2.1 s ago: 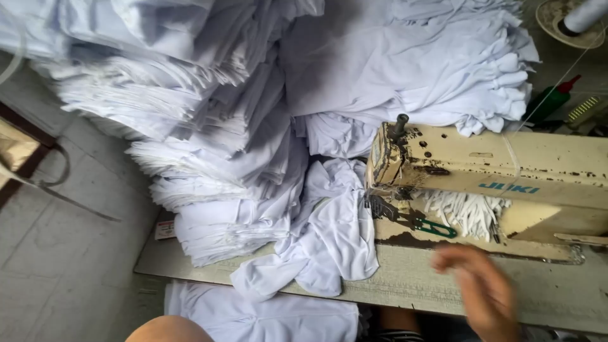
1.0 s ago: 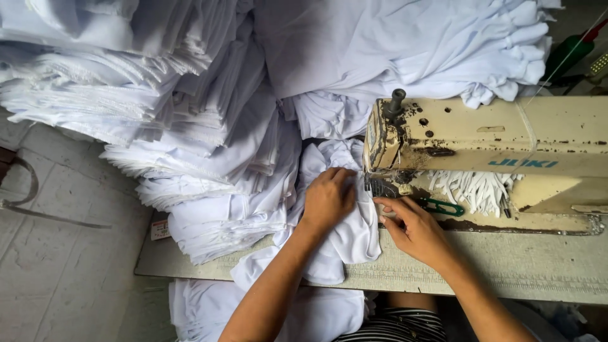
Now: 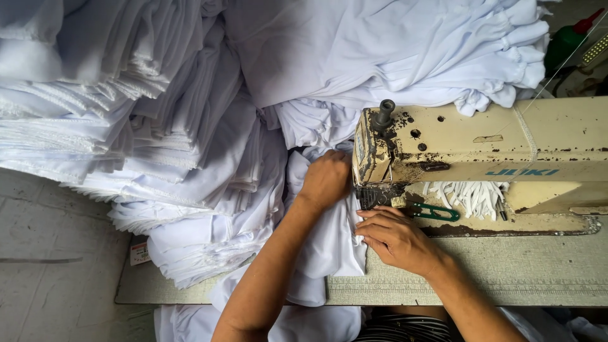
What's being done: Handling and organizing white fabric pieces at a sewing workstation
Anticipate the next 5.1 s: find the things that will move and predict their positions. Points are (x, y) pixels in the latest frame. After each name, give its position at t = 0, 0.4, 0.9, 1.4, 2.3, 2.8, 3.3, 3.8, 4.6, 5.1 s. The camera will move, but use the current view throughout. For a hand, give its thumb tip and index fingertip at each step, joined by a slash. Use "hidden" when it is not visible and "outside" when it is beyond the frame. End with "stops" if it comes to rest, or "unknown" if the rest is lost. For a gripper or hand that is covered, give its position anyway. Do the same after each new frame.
white fabric garment piece: (328, 233) (327, 232) (309, 237) (315, 253) (314, 223) (316, 232) (310, 241) (312, 231) (309, 237) (312, 225)
left hand: (348, 174)/(347, 169) (350, 180)/(348, 174) (357, 266)/(345, 260) (361, 336)/(380, 295) (345, 219)/(352, 211) (335, 264)/(317, 275) (370, 255)/(362, 243) (361, 242)/(367, 224) (372, 259)/(353, 250) (353, 254)/(368, 235)
right hand: (363, 238)/(355, 234) (365, 236)/(356, 228) (374, 288)/(375, 290) (383, 297)/(372, 277) (369, 246)/(360, 245) (367, 288)/(368, 263) (368, 314)/(364, 305) (369, 296)/(360, 287) (369, 307)/(361, 299) (369, 278)/(360, 270)

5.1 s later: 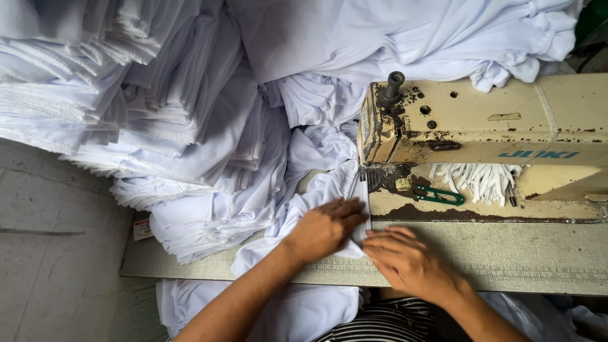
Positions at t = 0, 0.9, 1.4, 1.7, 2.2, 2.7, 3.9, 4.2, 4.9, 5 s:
white fabric garment piece: (313, 204) (315, 156) (308, 174) stops
white fabric garment piece: (295, 312) (295, 312) (262, 324) (273, 324) (295, 322) (327, 336) (338, 324) (349, 298) (374, 244) (374, 243)
left hand: (354, 234)/(370, 216) (341, 172)/(344, 167) (337, 317)/(339, 310) (345, 311)/(342, 299) (251, 309)/(261, 312) outside (254, 323)/(260, 280) outside/(383, 291) (351, 178)/(351, 173) (351, 172)/(351, 166)
right hand: (370, 258)/(361, 250) (340, 212)/(337, 192) (365, 316)/(361, 296) (353, 330)/(351, 297) (363, 322)/(367, 318) (353, 308)/(340, 291) outside/(423, 304) (392, 328)/(383, 294) (382, 181)/(393, 184) (391, 178)/(404, 179)

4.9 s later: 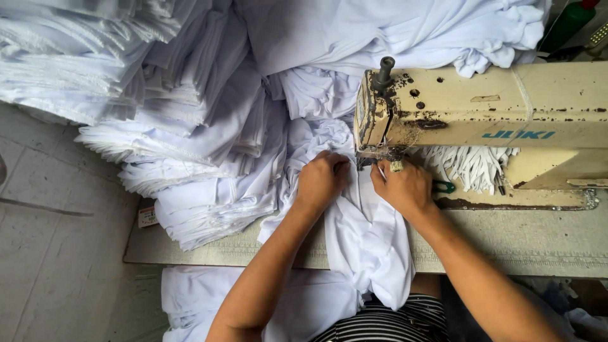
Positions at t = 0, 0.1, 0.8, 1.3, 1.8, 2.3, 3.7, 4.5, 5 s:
white elastic strip: hidden hidden (405, 196) (364, 232) (339, 211) (360, 238) (359, 180) (357, 175) hidden
left hand: (346, 167)/(346, 162) (346, 160)/(346, 155) (374, 230)/(384, 209) (284, 244)/(295, 242) (244, 216)/(248, 212) (352, 242)/(360, 216) (353, 185)/(350, 178) (346, 174)/(353, 175) (372, 189)/(367, 162)
right hand: (376, 169)/(386, 172) (384, 166)/(396, 167) (406, 229)/(401, 219) (444, 235)/(439, 224) (426, 206)/(424, 200) (356, 245)/(356, 235) (366, 183)/(363, 177) (379, 176)/(365, 178) (491, 177)/(498, 174)

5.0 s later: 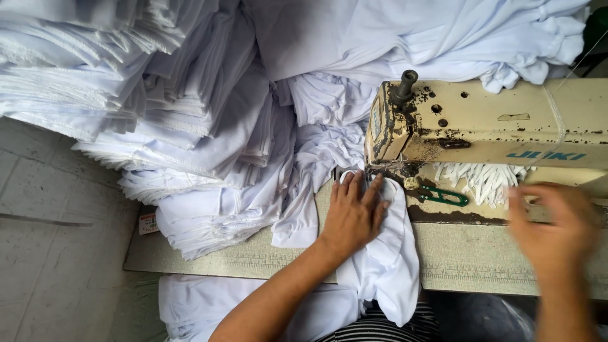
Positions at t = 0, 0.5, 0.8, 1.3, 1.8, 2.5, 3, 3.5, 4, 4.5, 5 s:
white fabric garment piece: (382, 247) (383, 249) (362, 244) (359, 240) (358, 240) (328, 214) (315, 223) (315, 237) (314, 217) (325, 201) (313, 220)
green thread snips: (444, 196) (444, 196) (430, 197) (408, 184) (421, 184) (443, 182) stops
left hand: (384, 204)/(379, 174) (394, 208)/(381, 175) (372, 202)/(369, 189) (367, 196)/(377, 190) (363, 216)/(368, 193) (290, 241)/(315, 221) (370, 275)/(368, 264) (370, 307)/(378, 274) (360, 228)/(372, 211) (338, 202)/(343, 193) (371, 216)/(362, 200)
right hand: (510, 195)/(518, 191) (559, 198)/(564, 205) (427, 205)/(422, 190) (397, 187)/(413, 193) (414, 192)/(425, 180) (354, 272)/(357, 264) (386, 271)/(383, 268) (384, 278)/(372, 263) (372, 266)/(364, 258) (371, 205)/(360, 199) (364, 286)/(366, 275)

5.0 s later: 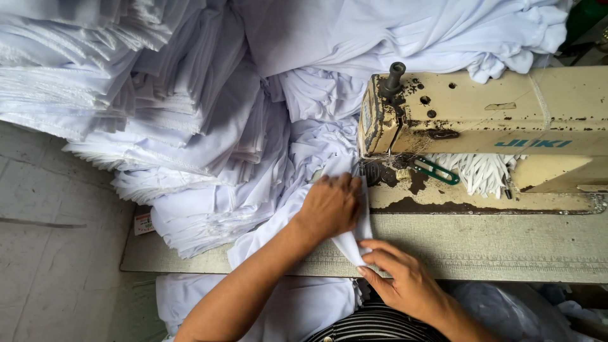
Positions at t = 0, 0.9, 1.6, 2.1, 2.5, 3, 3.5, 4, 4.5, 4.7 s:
white fabric garment piece: (309, 214) (308, 229) (307, 200) (321, 190) (305, 212) (315, 223) (306, 221) (305, 200) (311, 227) (311, 231)
left hand: (366, 207)/(356, 192) (370, 287)/(372, 262) (353, 204)/(361, 192) (329, 202)/(332, 192) (364, 196)/(361, 184) (370, 288)/(376, 262) (375, 247)/(342, 247) (355, 207)/(361, 196) (360, 287)/(345, 278) (375, 265)/(349, 266)
right hand: (360, 276)/(363, 266) (384, 260)/(375, 252) (374, 234)/(362, 231) (364, 209)/(350, 197) (366, 267)/(362, 244) (384, 254)/(388, 216) (374, 272)/(367, 261) (370, 237)/(361, 230) (376, 251)/(363, 234) (371, 278)/(367, 267)

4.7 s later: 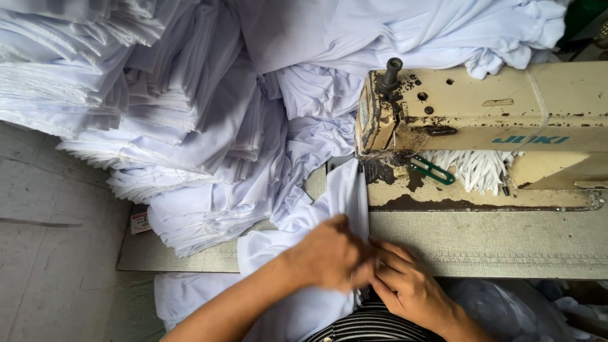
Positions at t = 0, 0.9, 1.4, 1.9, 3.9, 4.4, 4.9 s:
white fabric garment piece: (309, 228) (316, 180) (309, 212) (312, 174) (303, 218) stops
white fabric garment piece: (204, 294) (204, 294) (204, 294) (204, 294) (332, 335) (304, 333) (373, 333)
left hand: (373, 262)/(347, 264) (336, 203)/(346, 199) (351, 228)/(365, 213) (346, 178)/(353, 170) outside outside/(268, 301) (333, 306)/(349, 281)
right hand: (370, 275)/(366, 265) (365, 210)/(355, 207) (365, 272)/(358, 264) (360, 216)/(351, 210) (355, 335)/(340, 307) outside/(405, 324) outside

